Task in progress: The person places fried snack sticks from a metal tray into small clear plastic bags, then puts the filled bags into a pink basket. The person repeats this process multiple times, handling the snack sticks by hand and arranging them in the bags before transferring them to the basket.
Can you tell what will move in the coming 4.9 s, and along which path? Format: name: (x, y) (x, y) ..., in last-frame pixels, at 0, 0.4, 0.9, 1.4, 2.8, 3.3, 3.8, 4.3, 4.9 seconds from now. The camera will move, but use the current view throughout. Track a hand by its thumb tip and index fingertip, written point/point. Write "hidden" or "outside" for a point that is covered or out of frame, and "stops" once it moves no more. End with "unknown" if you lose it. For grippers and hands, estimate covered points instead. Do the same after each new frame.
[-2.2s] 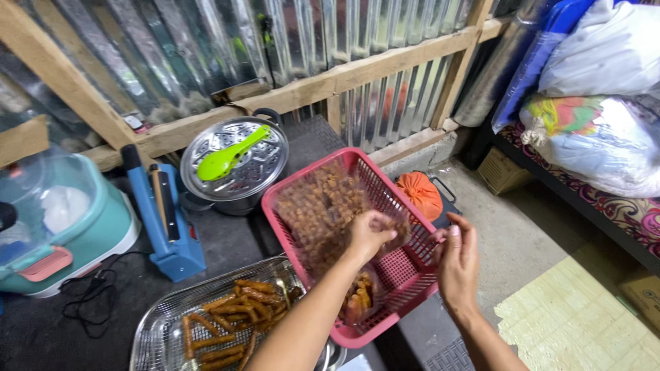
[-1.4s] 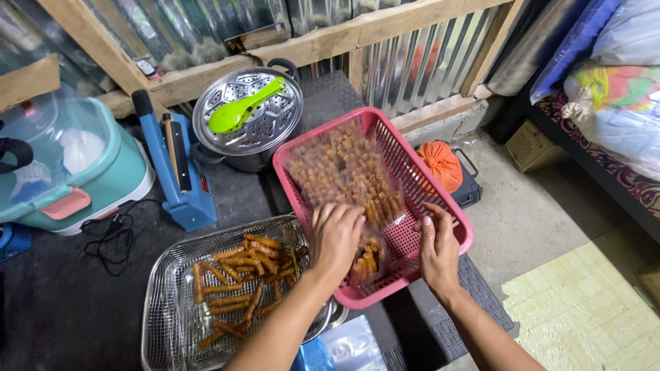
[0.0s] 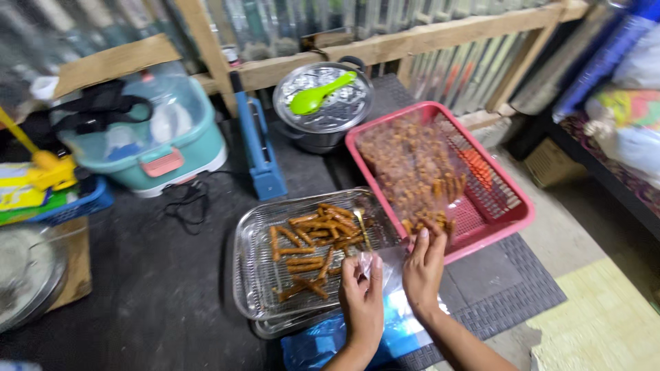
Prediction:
small clear plastic bag: (379, 266) (366, 260) (361, 258) (271, 250) (286, 240) (279, 238) (286, 239) (296, 239) (306, 250)
fried snack stick: hidden hidden hidden hidden (310, 198) (315, 193) (316, 198) (311, 218) (308, 245)
left hand: (378, 263)/(369, 257) (382, 289)/(369, 248) (359, 275)/(357, 273) (277, 263)/(272, 256) (273, 259)/(268, 249) (273, 257)/(259, 248) (278, 260)/(273, 247) (284, 258)/(282, 245) (304, 266)/(297, 248)
right hand: (423, 230)/(421, 219) (382, 240)/(387, 206) (385, 215)/(387, 193) (329, 249)/(328, 235) (335, 200)/(332, 180) (340, 195)/(337, 175) (342, 197)/(337, 177) (333, 214)/(322, 197) (327, 238)/(322, 227)

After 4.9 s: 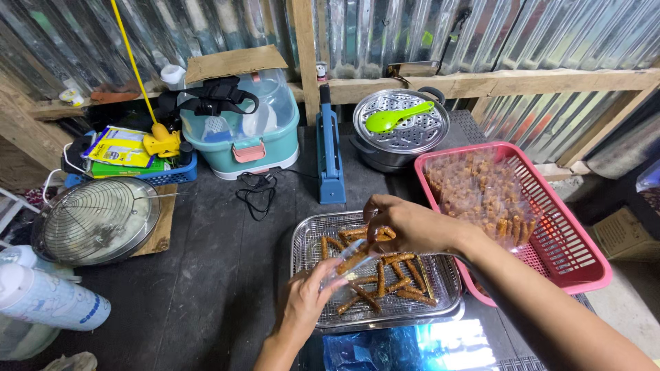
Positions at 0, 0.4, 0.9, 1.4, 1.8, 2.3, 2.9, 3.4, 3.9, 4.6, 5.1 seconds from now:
small clear plastic bag: (345, 264) (339, 272) (339, 268) (334, 276) (301, 275) (287, 272) (293, 273) (296, 274) (295, 271) (303, 267) (301, 265)
fried snack stick: (354, 259) (347, 262) (341, 271) (338, 288) (311, 279) (299, 274) (306, 275) (308, 278) (305, 273) (309, 277) (310, 276)
fried snack stick: hidden hidden hidden hidden hidden hidden (379, 249) (370, 243) (362, 238) (369, 235) (369, 238)
left hand: (341, 280)/(337, 260) (336, 271)/(331, 253) (319, 269)/(325, 266) (330, 273)/(339, 272) (291, 271)/(301, 268) (276, 269)/(287, 261) (283, 269)/(293, 262) (281, 270)/(292, 261) (284, 268)/(291, 260) (292, 269)/(294, 259) (291, 267)/(296, 253)
right hand: (374, 256)/(370, 244) (368, 261)/(362, 257) (366, 269)/(360, 257) (361, 287)/(353, 273) (362, 247)/(352, 242) (361, 274)/(361, 271) (397, 243)/(390, 237) (372, 276)/(373, 279) (381, 246)/(381, 241) (392, 242)/(390, 230) (392, 245)/(391, 235)

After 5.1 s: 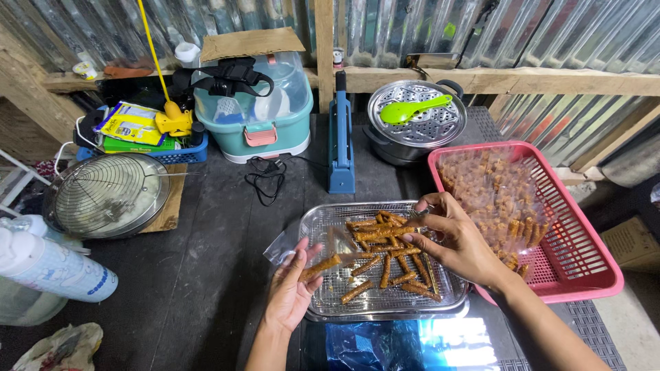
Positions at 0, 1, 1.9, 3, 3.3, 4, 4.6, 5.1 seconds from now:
small clear plastic bag: (312, 256) (318, 269) (319, 270) (347, 275) (328, 268) (318, 267) (328, 269) (342, 268)
fried snack stick: (321, 267) (320, 265) (323, 266) (341, 265) (322, 260) (309, 260) (320, 263) (333, 264)
fried snack stick: (384, 233) (316, 284) (317, 281) (346, 278) (327, 271) (315, 269) (323, 274) (336, 274)
fried snack stick: (356, 293) (356, 293) (379, 231) (348, 289) (328, 281) (318, 278) (326, 283) (340, 283)
fried snack stick: hidden hidden hidden hidden hidden (380, 282) (392, 243) (370, 240)
left hand: (302, 256)/(307, 243) (298, 268)/(306, 256) (288, 263)/(297, 255) (329, 265)/(343, 252) (310, 263)/(319, 249) (293, 258)/(309, 248) (305, 261)/(317, 249) (319, 260)/(336, 249)
right hand: (408, 242)/(407, 232) (368, 250)/(357, 242) (400, 246)/(403, 231) (374, 276)/(373, 265) (388, 243)/(384, 236) (401, 274)/(395, 267) (418, 236)/(419, 229) (393, 239)/(393, 230)

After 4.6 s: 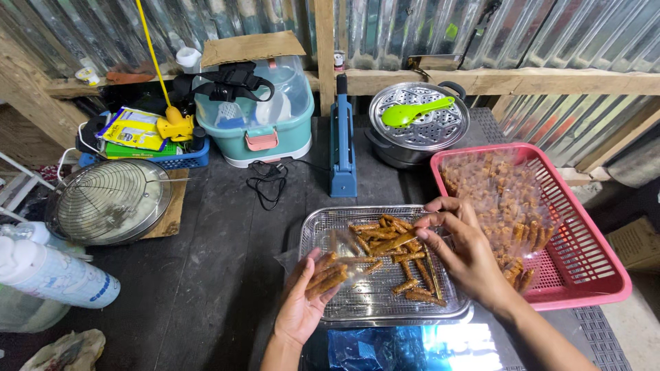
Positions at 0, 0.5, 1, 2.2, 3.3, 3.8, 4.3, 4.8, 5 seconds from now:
small clear plastic bag: (330, 270) (344, 269) (329, 268) (327, 258) (372, 278) (326, 259) (327, 259) (320, 261) (317, 262)
fried snack stick: (322, 265) (335, 265) (317, 259) (317, 251) hidden hidden hidden hidden hidden
fried snack stick: (325, 275) (338, 276) (319, 269) (324, 258) hidden hidden hidden hidden hidden
fried snack stick: (328, 284) (342, 284) (323, 278) (331, 263) hidden hidden hidden hidden hidden
fried snack stick: (394, 243) (371, 241) (325, 288) (336, 268) hidden hidden hidden hidden hidden
fried snack stick: hidden hidden hidden (400, 245) (380, 293) (336, 271) (337, 272) (330, 274) (328, 273)
left hand: (307, 263)/(318, 250) (320, 261)/(337, 250) (302, 261)/(319, 251) (297, 259)/(313, 243) (339, 268)/(359, 254) (291, 258)/(312, 241) (295, 257)/(315, 241) (288, 259)/(308, 241) (284, 260)/(305, 243)
right hand: (420, 236)/(420, 229) (395, 239)/(394, 231) (379, 246)/(373, 233) (392, 254)/(393, 246) (382, 253)/(374, 247) (410, 256)/(415, 241) (406, 251)/(405, 245) (399, 259)/(397, 248) (395, 242)/(396, 232)

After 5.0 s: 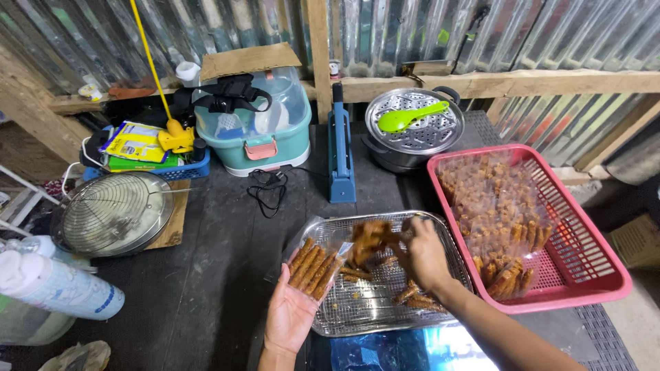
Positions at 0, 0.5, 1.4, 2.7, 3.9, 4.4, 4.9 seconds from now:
small clear plastic bag: (315, 267) (316, 267) (345, 273) (360, 289) (388, 280) (441, 276) (461, 277)
fried snack stick: (326, 278) (326, 279) (352, 290) (363, 309) (396, 300) hidden hidden
fried snack stick: hidden hidden (364, 239) (373, 256) (374, 261) (430, 259) hidden
left hand: (282, 266)/(302, 248) (282, 266)/(302, 248) (313, 264)/(336, 254) (333, 272)/(352, 269) (356, 264)/(384, 261) (411, 258)/(443, 256) (448, 282)/(447, 261)
right hand: (392, 245)/(393, 234) (403, 258)/(404, 249) (384, 249)/(382, 229) (388, 263)/(383, 244) (413, 255)/(392, 251) (498, 217)/(486, 208) (566, 224)/(553, 209)

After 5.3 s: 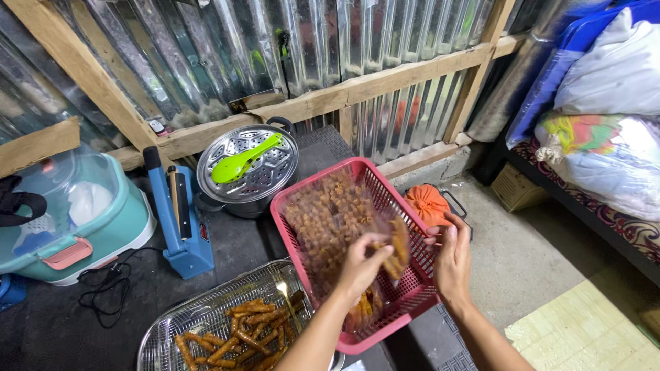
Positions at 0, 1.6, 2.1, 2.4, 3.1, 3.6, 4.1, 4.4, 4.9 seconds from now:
small clear plastic bag: (393, 245) (395, 261) stops
small clear plastic bag: hidden hidden (420, 355) (422, 357) (333, 319) (327, 332) (284, 334) (274, 316) (276, 317)
left hand: (391, 251)/(389, 241) outside outside/(421, 355) (422, 366)/(424, 364) (318, 322)/(316, 326) (333, 341)/(329, 339) (280, 336)/(279, 330) (270, 336)/(267, 326) (263, 337)/(258, 325)
right hand: (451, 227)/(444, 215) (439, 240)/(438, 224) (426, 249)/(431, 231) (423, 249)/(429, 232) (362, 274)/(363, 261) (335, 286)/(332, 262) (336, 275)/(335, 260) (332, 277)/(333, 265) (330, 255)/(332, 239)

